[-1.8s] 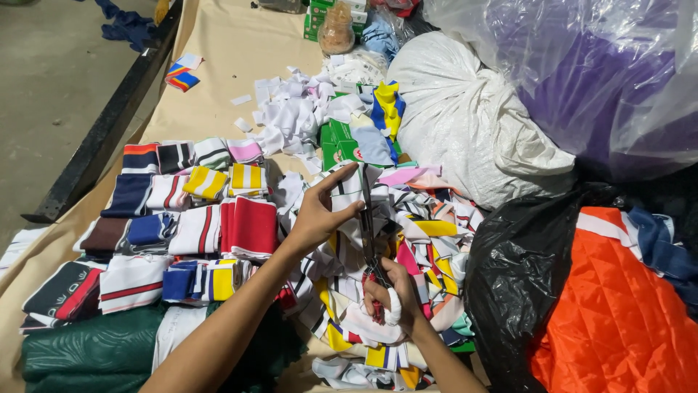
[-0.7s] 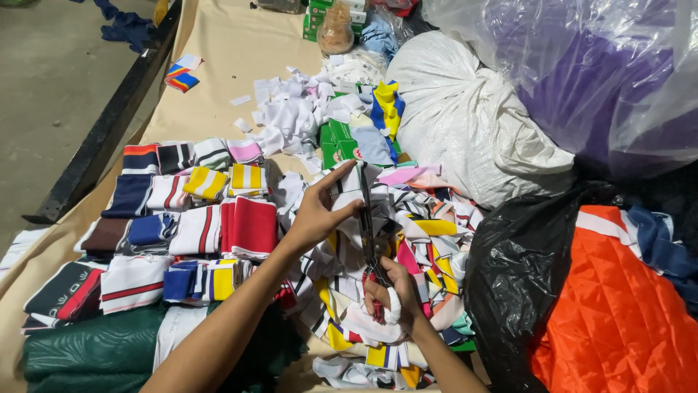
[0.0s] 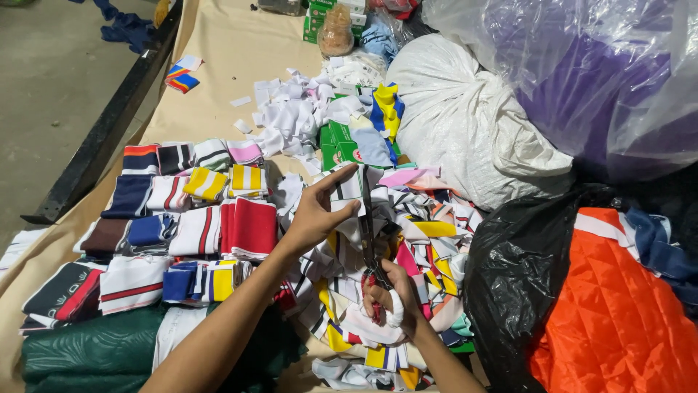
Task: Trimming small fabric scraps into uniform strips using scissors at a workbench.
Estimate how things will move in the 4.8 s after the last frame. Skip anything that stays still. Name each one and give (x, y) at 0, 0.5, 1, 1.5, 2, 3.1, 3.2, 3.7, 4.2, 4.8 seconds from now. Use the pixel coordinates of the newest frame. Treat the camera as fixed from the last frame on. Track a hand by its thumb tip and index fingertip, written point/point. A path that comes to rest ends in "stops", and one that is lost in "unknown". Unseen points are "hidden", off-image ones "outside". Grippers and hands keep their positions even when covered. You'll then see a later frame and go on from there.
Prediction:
left hand: (359, 203)/(355, 167) (361, 204)/(357, 165) (360, 206)/(357, 164) (360, 209)/(356, 162) (357, 214)/(354, 160) (358, 200)/(357, 155) (355, 195)/(353, 157) (357, 210)/(354, 158) (359, 215)/(357, 158) (359, 217)/(354, 154)
right hand: (367, 289)/(370, 286) (362, 285)/(367, 282) (364, 286)/(368, 281) (362, 286)/(365, 285) (362, 287)/(366, 286) (356, 286)/(363, 298) (354, 284)/(365, 299) (366, 295)/(359, 292) stops

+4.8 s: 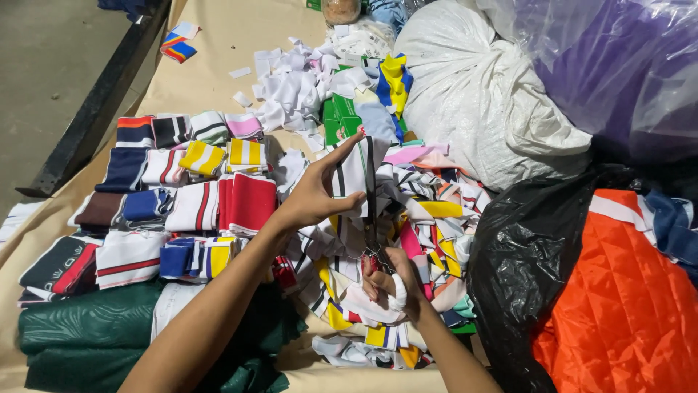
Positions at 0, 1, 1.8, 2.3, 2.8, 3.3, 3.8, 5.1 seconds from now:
right hand: (365, 273)/(362, 274) (365, 271)/(365, 277) (363, 265)/(372, 280) (368, 270)/(368, 276) (371, 270)/(365, 274) (367, 269)/(371, 282) (369, 269)/(367, 275) (361, 266)/(372, 285)

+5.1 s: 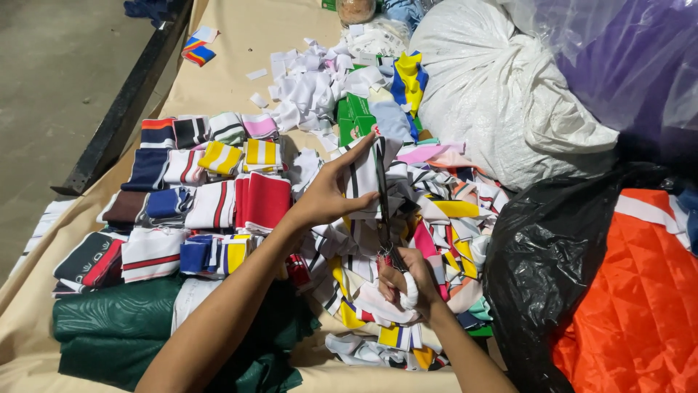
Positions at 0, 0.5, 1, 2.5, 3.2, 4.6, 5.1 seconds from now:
left hand: (378, 194)/(374, 127) (378, 187)/(372, 128) (379, 190)/(372, 129) (382, 199)/(374, 127) (377, 173)/(371, 133) (378, 188)/(372, 134) (379, 190)/(373, 135)

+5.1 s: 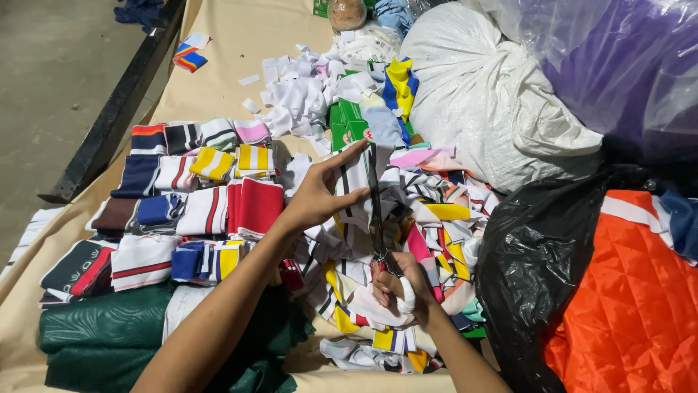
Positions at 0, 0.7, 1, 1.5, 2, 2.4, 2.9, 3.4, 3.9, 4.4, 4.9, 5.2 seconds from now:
left hand: (370, 194)/(364, 139) (371, 195)/(363, 134) (370, 196)/(363, 135) (362, 177)/(361, 136) (367, 188)/(360, 134) (372, 197)/(365, 137) (371, 199)/(363, 137) (369, 197)/(362, 137) (367, 191)/(362, 137) (369, 195)/(363, 137) stops

